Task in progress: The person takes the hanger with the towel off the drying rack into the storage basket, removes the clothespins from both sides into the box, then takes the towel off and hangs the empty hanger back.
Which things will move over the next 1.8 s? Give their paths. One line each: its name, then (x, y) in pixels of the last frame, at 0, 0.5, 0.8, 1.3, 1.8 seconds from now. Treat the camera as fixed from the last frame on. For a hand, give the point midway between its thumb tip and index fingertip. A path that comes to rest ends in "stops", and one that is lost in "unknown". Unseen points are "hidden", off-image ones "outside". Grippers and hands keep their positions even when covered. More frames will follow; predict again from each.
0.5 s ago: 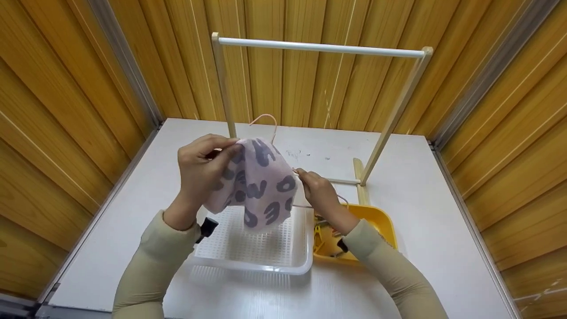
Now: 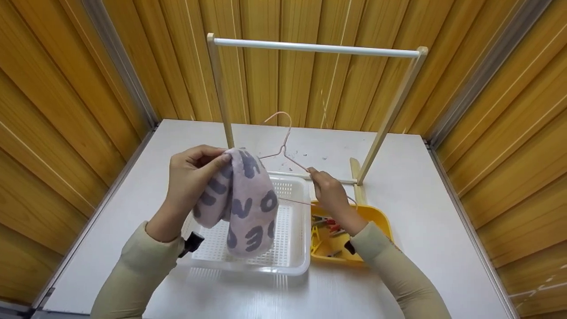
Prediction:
pink towel with grey letters: (241, 200) (244, 225) (247, 229) (249, 232) hidden
pink wire hanger: (282, 168) (290, 160) (294, 156) (308, 157) hidden
left hand: (233, 159) (251, 197) (244, 205) (244, 218) unknown
right hand: (314, 176) (323, 169) (328, 166) (342, 168) unknown

